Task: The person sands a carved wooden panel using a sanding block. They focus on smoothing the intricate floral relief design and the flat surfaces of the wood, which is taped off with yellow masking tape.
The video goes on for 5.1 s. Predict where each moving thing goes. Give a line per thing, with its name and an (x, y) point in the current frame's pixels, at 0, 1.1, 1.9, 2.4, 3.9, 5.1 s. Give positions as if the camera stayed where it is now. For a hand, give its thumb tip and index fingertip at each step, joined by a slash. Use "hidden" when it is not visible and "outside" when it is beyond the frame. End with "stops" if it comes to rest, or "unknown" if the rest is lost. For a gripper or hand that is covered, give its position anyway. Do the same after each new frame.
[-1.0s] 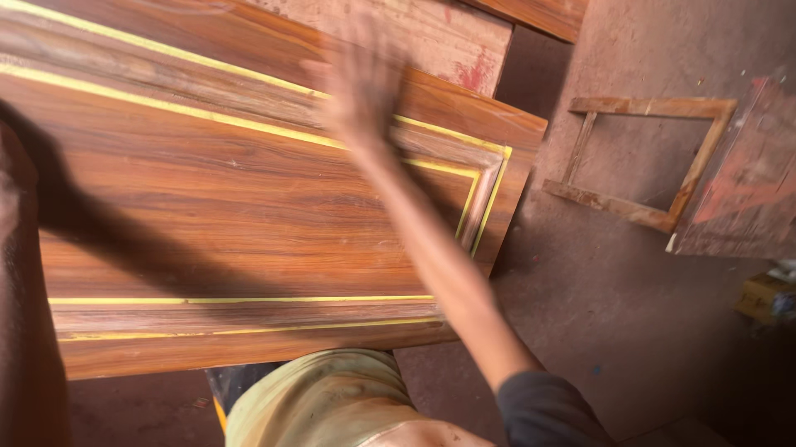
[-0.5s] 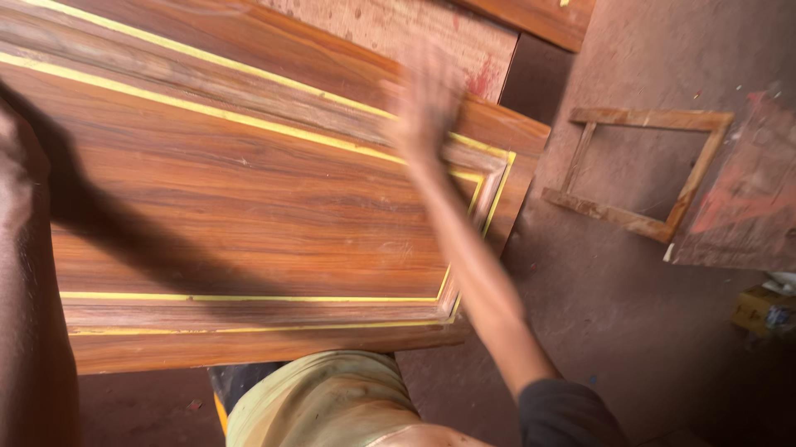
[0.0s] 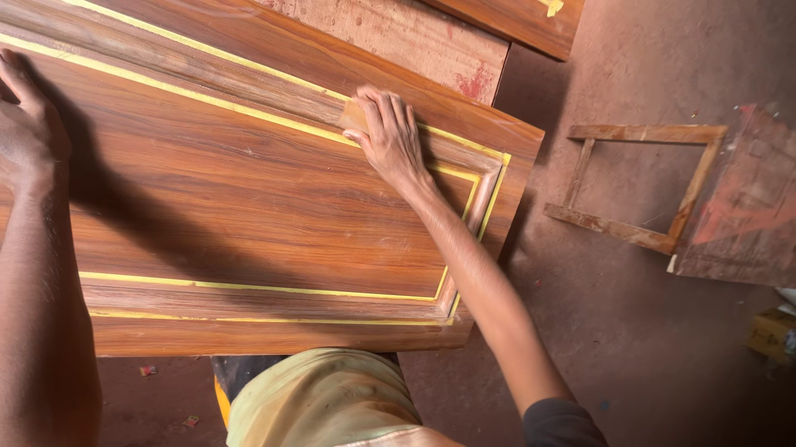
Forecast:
small tan sanding block: (358, 117) (259, 60) outside (270, 60) (477, 192) (457, 170)
right hand: (347, 135)/(359, 96) (281, 69)/(245, 17) outside (263, 62)/(249, 4) (477, 196)/(478, 185) (452, 184)/(459, 169)

